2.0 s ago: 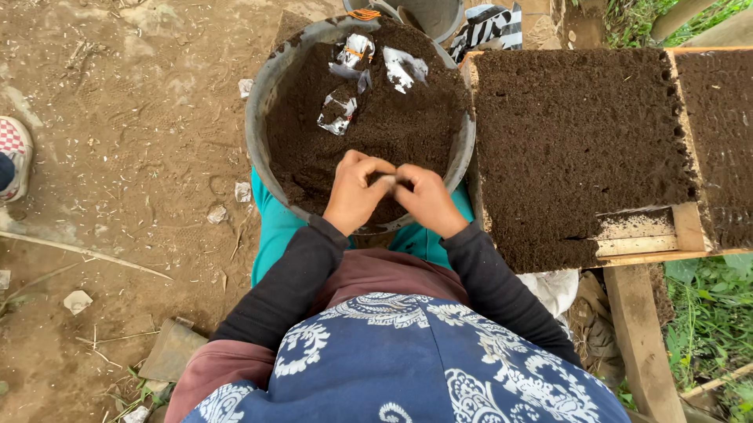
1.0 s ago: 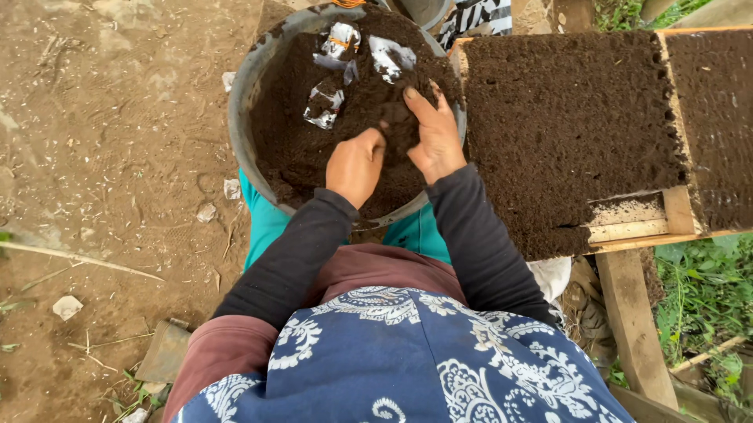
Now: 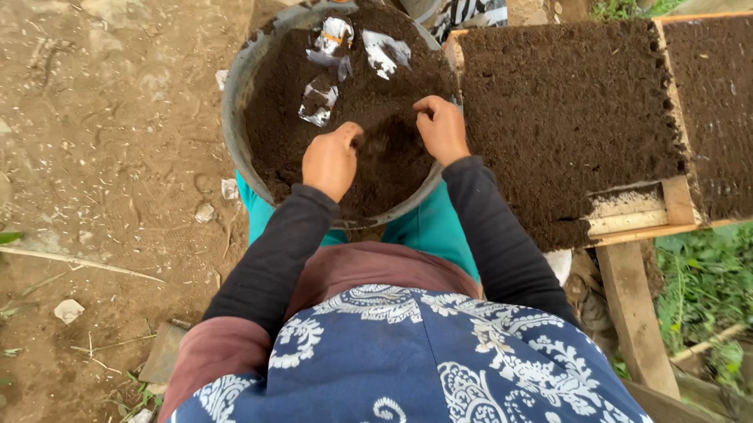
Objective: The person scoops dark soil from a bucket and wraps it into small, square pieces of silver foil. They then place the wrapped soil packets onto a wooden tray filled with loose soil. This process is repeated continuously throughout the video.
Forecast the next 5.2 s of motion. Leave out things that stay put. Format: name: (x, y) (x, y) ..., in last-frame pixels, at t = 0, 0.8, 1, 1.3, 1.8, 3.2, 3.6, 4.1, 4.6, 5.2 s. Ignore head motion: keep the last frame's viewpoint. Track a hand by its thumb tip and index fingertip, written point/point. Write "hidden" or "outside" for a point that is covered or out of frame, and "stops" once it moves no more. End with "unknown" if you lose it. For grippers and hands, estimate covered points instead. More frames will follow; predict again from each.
small silvery plastic pouch: hidden hidden hidden (347, 164) (341, 162) (342, 161) (345, 147) (585, 171) (595, 225) hidden
small silvery plastic pouch: hidden (375, 90) (410, 115) stops
left hand: (351, 144)/(358, 135) (356, 145)/(353, 132) (364, 149)/(363, 135) (330, 132)/(346, 157) (312, 127)/(338, 147) (306, 134)/(332, 142) (305, 131)/(336, 130) (312, 133)/(322, 146) (316, 139)/(316, 149) (311, 141)/(313, 149)
right hand: (423, 118)/(415, 109) (391, 128)/(380, 121) (378, 169)/(372, 163) (364, 173)/(358, 153) (373, 139)/(375, 122) (363, 114)/(371, 99) (339, 151)/(356, 129) (591, 166)/(603, 164) (597, 235)/(595, 229) (580, 175)/(581, 170)

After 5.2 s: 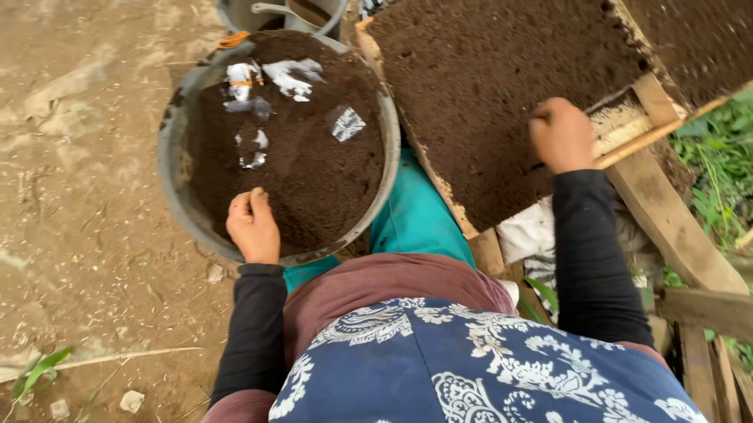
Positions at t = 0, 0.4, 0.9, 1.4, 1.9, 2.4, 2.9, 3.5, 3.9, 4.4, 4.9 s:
small silvery plastic pouch: (347, 123) (334, 135) (315, 150) (297, 172) (301, 188) (278, 184) (276, 197) hidden hidden hidden hidden
left hand: (257, 192)/(263, 197) (254, 196)/(262, 200) (267, 190)/(280, 197) (301, 183)/(303, 185) (291, 184)/(297, 182) (265, 191)/(268, 183) (257, 190)/(265, 175) (313, 178)/(308, 191) (315, 183)/(317, 166) (275, 187)/(282, 194) (302, 180)/(303, 169)
right hand: (535, 120)/(535, 114) (337, 140)/(339, 128) (327, 151)/(332, 153) (303, 171)/(307, 170) (307, 200)/(293, 180) (303, 145)/(305, 128) (298, 172)/(297, 161) (287, 116)/(292, 102) (299, 131)/(297, 113) (329, 201)/(334, 169) (299, 136)/(299, 117)

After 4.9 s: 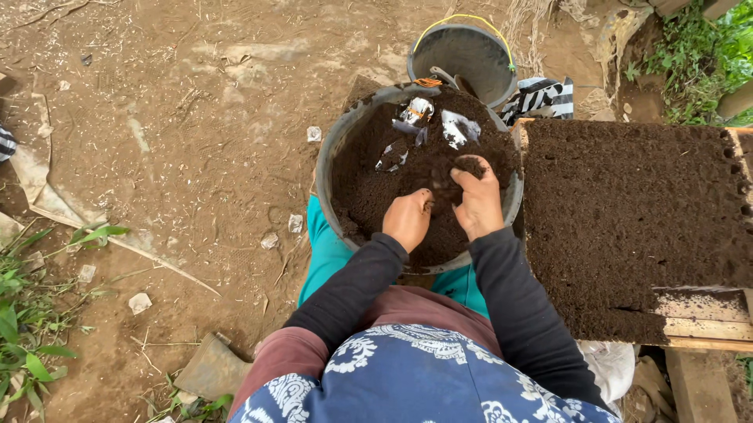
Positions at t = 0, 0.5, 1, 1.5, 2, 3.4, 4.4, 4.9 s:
small silvery plastic pouch: hidden (430, 203) (426, 200) (423, 197) (420, 195) (402, 207) stops
left hand: (427, 205)/(430, 197) (426, 201)/(430, 192) (403, 190)/(395, 198) (423, 201)/(428, 191) (416, 201)/(418, 187) (376, 186)/(394, 195) (384, 177)/(399, 193) (373, 182)/(403, 183)
right hand: (452, 171)/(460, 158) (442, 205)/(436, 184) (403, 244)/(399, 210) (440, 173)/(446, 156) (437, 217)/(428, 205) (430, 165)/(436, 158) (417, 237)/(413, 223) (414, 187)/(426, 173)

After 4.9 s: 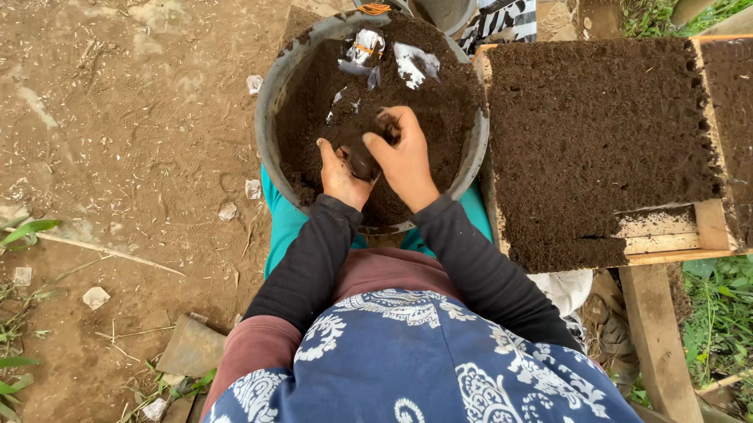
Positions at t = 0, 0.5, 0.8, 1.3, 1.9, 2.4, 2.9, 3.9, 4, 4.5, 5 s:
small silvery plastic pouch: (359, 165) (542, 150) (658, 217) hidden hidden hidden hidden hidden hidden hidden hidden
small silvery plastic pouch: hidden hidden hidden hidden hidden (373, 91) (371, 139) (373, 164) (371, 174) (361, 173) (386, 169)
left hand: (323, 136)/(357, 134) (345, 134)/(352, 141) (323, 145)/(326, 150) (329, 148)/(328, 156) (338, 160)/(343, 168) (351, 166)/(356, 179) (354, 151)/(354, 149) (365, 168)/(367, 169) (363, 170)/(368, 174) (341, 175)/(348, 178) (337, 160)/(337, 157)
right hand: (368, 138)/(380, 120) (552, 152)/(569, 150) (672, 212)/(688, 218) (617, 206)/(622, 214) (388, 75)/(393, 62) (382, 102)/(383, 100) (389, 146)/(383, 126) (391, 158)/(387, 144) (376, 168)/(378, 142) (352, 196)/(350, 145) (394, 162)/(393, 160)

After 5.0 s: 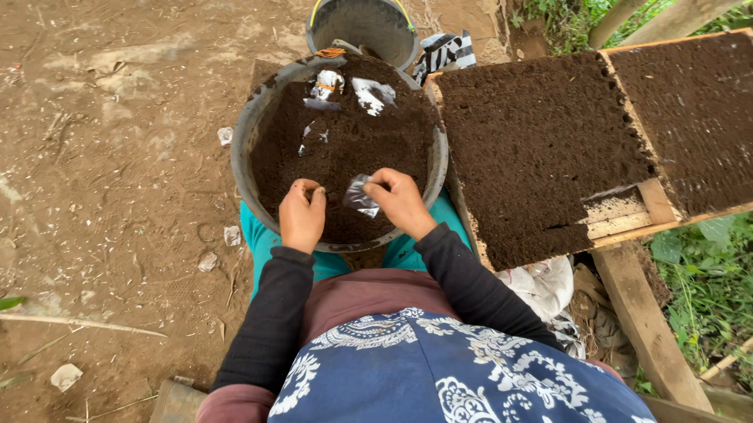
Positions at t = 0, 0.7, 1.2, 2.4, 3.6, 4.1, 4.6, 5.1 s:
small silvery plastic pouch: (362, 195) (395, 168) (378, 188) (327, 171) (344, 194) (345, 193) (350, 188) hidden
left hand: (316, 192)/(316, 190) (346, 172)/(354, 172) (367, 177)/(370, 181) (312, 161)/(314, 148) (330, 188)/(331, 175) (328, 185)/(333, 176) (337, 173)/(343, 170) (366, 189)/(363, 194)
right hand: (369, 187)/(368, 186) (406, 158)/(407, 163) (387, 175)/(389, 179) (341, 156)/(352, 147) (369, 179)/(371, 172) (367, 179)/(370, 171) (385, 154)/(382, 158) (385, 133)/(383, 118)

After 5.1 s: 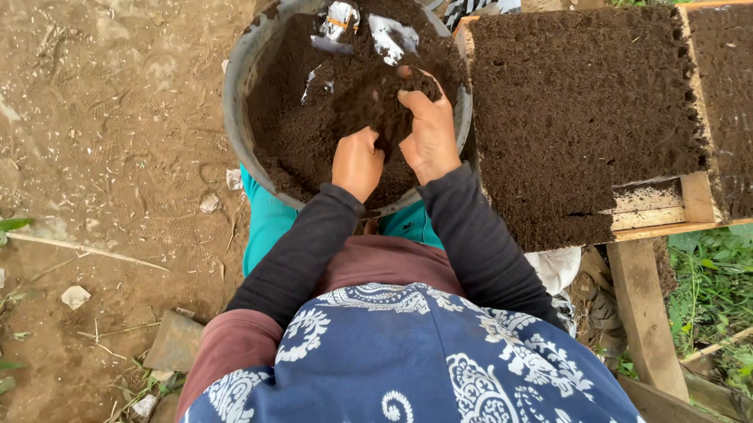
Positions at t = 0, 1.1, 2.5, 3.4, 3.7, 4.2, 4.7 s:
small silvery plastic pouch: hidden (355, 146) (342, 140) (355, 138) (591, 138) (614, 222) hidden
left hand: (376, 149)/(372, 155) (336, 113)/(354, 137) (319, 110)/(338, 129) (306, 115)/(342, 122) (313, 110)/(323, 124) (318, 121)/(319, 130) (310, 118)/(312, 127)
right hand: (403, 88)/(402, 69) (384, 146)/(384, 129) (358, 147)/(358, 124) (364, 144)/(370, 123) (581, 135)/(596, 132) (621, 232)/(617, 224) (627, 186)/(642, 182)

